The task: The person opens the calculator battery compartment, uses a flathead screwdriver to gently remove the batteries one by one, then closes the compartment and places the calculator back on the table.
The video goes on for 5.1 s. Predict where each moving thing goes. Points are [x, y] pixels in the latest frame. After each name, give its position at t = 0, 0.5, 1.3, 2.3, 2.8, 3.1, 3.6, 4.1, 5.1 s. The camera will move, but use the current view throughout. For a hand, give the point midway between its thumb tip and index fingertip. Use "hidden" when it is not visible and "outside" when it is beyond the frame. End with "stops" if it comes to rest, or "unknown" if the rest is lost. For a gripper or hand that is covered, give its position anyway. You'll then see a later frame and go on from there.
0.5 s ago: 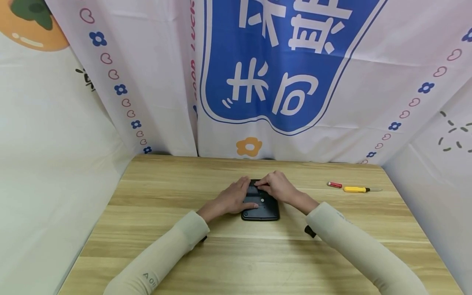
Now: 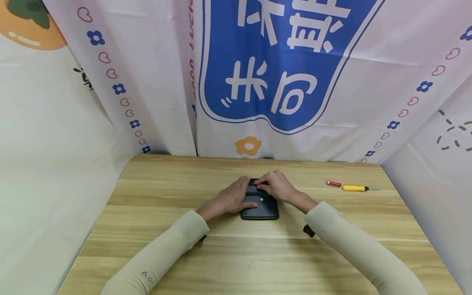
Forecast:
black calculator: [260, 199] [260, 199] [260, 199] [260, 199] [259, 198] [261, 198] [262, 193] [260, 187] [257, 170]
left hand: [247, 190] [249, 190] [250, 211] [247, 213] [247, 212] [247, 212] [248, 204] [246, 190] [238, 177]
right hand: [249, 184] [250, 184] [259, 177] [258, 179] [260, 182] [262, 180] [265, 176] [266, 173] [265, 161]

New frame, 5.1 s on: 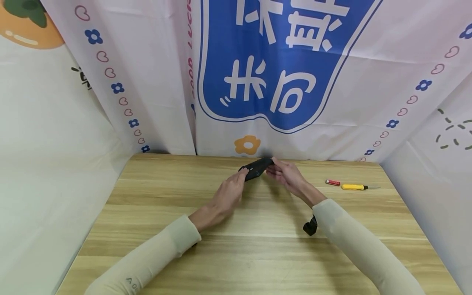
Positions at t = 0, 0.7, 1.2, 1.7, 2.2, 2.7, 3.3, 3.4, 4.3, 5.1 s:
black calculator: [256, 169] [260, 166] [257, 168] [257, 175] [259, 177] [262, 180] [261, 184] [260, 184] [257, 189] [257, 190]
left hand: [237, 176] [242, 173] [241, 175] [242, 175] [241, 176] [243, 187] [242, 198] [241, 200] [236, 206] [235, 206]
right hand: [264, 160] [262, 164] [264, 163] [264, 164] [262, 164] [259, 163] [252, 164] [251, 165] [245, 168] [243, 170]

